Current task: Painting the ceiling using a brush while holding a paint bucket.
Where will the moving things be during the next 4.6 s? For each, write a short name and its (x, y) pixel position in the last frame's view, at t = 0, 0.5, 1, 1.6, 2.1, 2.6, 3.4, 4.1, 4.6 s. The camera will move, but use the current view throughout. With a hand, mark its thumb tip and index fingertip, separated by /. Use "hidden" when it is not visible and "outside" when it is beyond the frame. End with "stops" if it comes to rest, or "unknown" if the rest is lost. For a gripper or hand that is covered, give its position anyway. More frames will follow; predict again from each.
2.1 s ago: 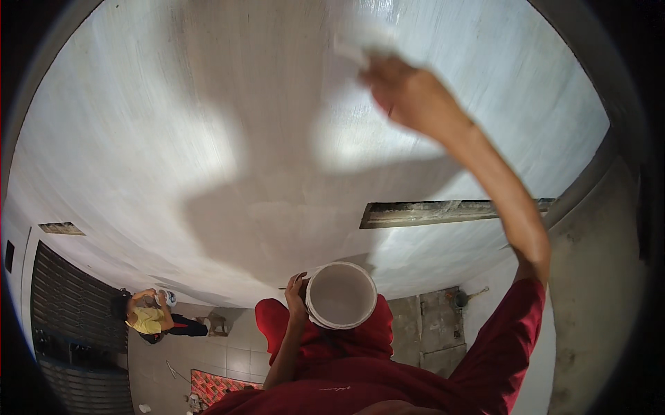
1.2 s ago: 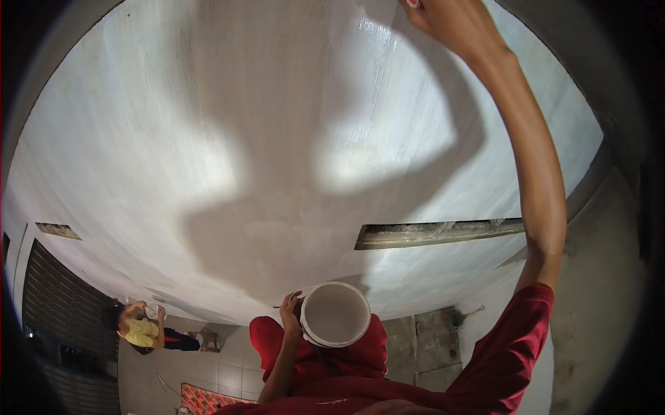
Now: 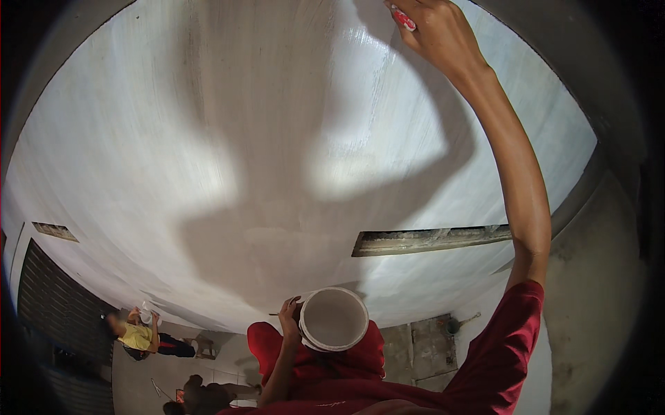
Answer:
wide paintbrush with red and white handle: (400, 16) (351, 162) (394, 44) (364, 235) (328, 312) (323, 316) (362, 308) (432, 68) (409, 76)
right hand: (404, 9)/outside (362, 203)/(354, 187) (420, 63)/(408, 48) (374, 249)/(368, 244) (339, 314)/(334, 310) (329, 313)/(328, 311) (390, 302)/(386, 300) (452, 103)/(447, 82) (438, 91)/(430, 78)

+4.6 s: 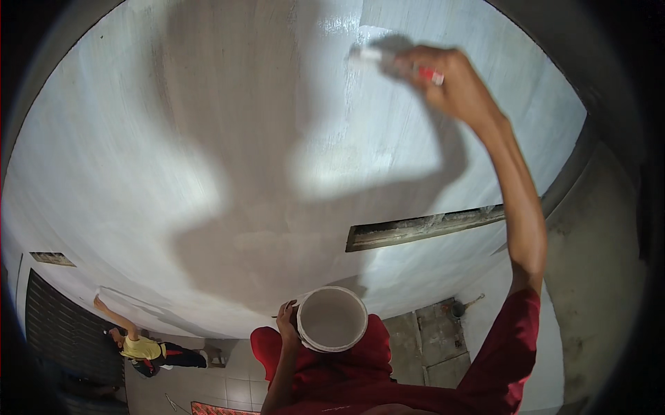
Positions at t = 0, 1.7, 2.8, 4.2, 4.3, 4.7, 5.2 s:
wide paintbrush with red and white handle: (380, 58) (447, 18) (352, 192) (359, 312) (363, 309) (403, 209) (385, 157)
right hand: (413, 71)/(403, 59) (437, 6)/(437, 10) (373, 216)/(364, 206) (386, 300)/(382, 299) (386, 298)/(381, 297) (438, 230)/(439, 219) (411, 183)/(395, 170)

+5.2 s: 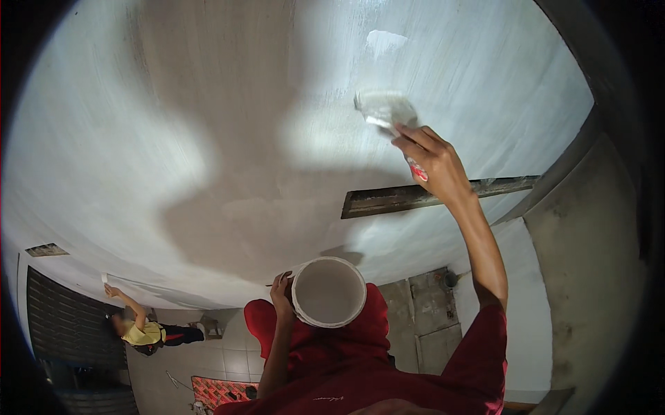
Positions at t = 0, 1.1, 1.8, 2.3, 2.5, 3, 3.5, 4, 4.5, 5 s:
wide paintbrush with red and white handle: (389, 117) (425, 12) (399, 8) (357, 143) (394, 19) (364, 158) (437, 37) (384, 48) (388, 99) outside
right hand: (417, 147)/(400, 132) (434, 18)/(424, 9) (428, 26)/(414, 13) (389, 165)/(374, 156) (427, 33)/(414, 21) (381, 179)/(375, 169) (443, 36)/(434, 21) (421, 70)/(407, 57) (414, 122)/(397, 108) outside

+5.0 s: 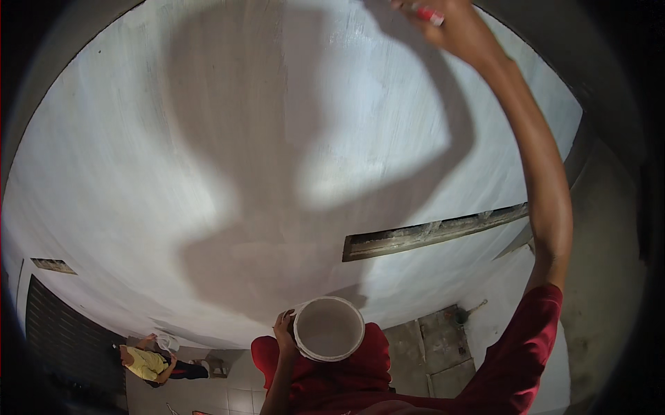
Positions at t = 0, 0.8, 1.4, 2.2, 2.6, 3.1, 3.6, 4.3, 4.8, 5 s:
wide paintbrush with red and white handle: (419, 11) (383, 8) (347, 261) (319, 321) (343, 323) (366, 309) (391, 152) (395, 91) (368, 192) (381, 138)
right hand: (426, 9)/(418, 9) outside (374, 263)/(371, 257) (326, 323)/(322, 321) (367, 311)/(364, 310) (395, 302)/(387, 296) (412, 183)/(410, 166) (427, 111)/(411, 94) (388, 212)/(376, 203) (405, 155)/(390, 145)

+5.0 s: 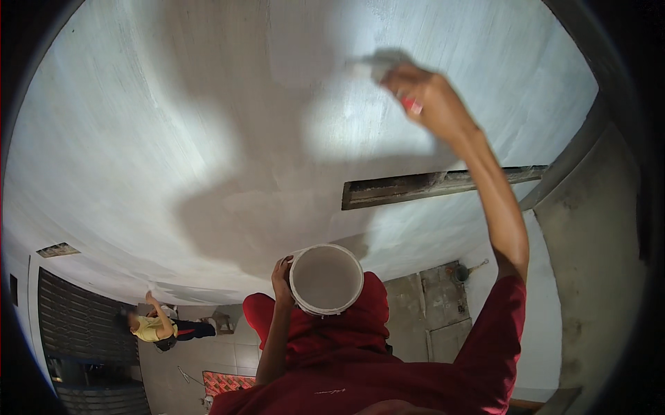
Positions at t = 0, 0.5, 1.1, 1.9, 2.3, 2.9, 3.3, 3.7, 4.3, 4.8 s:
wide paintbrush with red and white handle: (378, 73) (352, 139) (367, 108) (364, 153) (388, 23) (366, 46) (323, 147) (306, 18) (309, 138) (305, 136)
right hand: (407, 93)/(389, 80) (377, 160)/(359, 148) (382, 142)/(377, 136) (379, 178)/(369, 170) (417, 59)/(394, 41) (397, 57)/(381, 49) (332, 182)/(325, 167) (315, 28)/(312, 23) (322, 140)/(319, 139) (309, 184)/(308, 165)

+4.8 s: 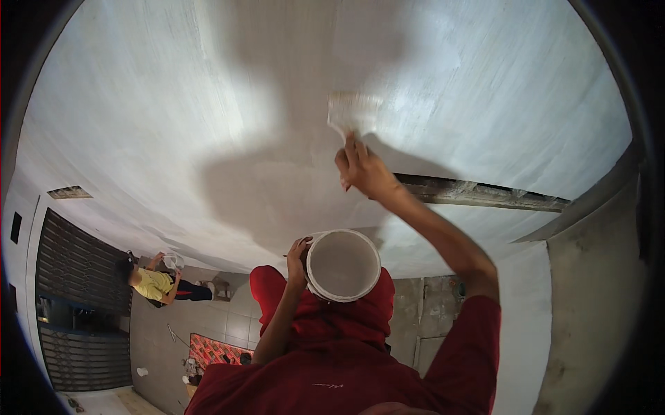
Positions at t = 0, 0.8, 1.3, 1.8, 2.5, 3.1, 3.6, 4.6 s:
wide paintbrush with red and white handle: (351, 118) (335, 262) (336, 264) (372, 267) (388, 186) (354, 158) (359, 97) (344, 156)
right hand: (345, 167)/(350, 148) (338, 262)/(339, 259) (340, 261)/(338, 258) (405, 265)/(396, 261) (412, 216)/(412, 205) (366, 177)/(357, 164) (360, 136)/(358, 124) (348, 174)/(350, 167)

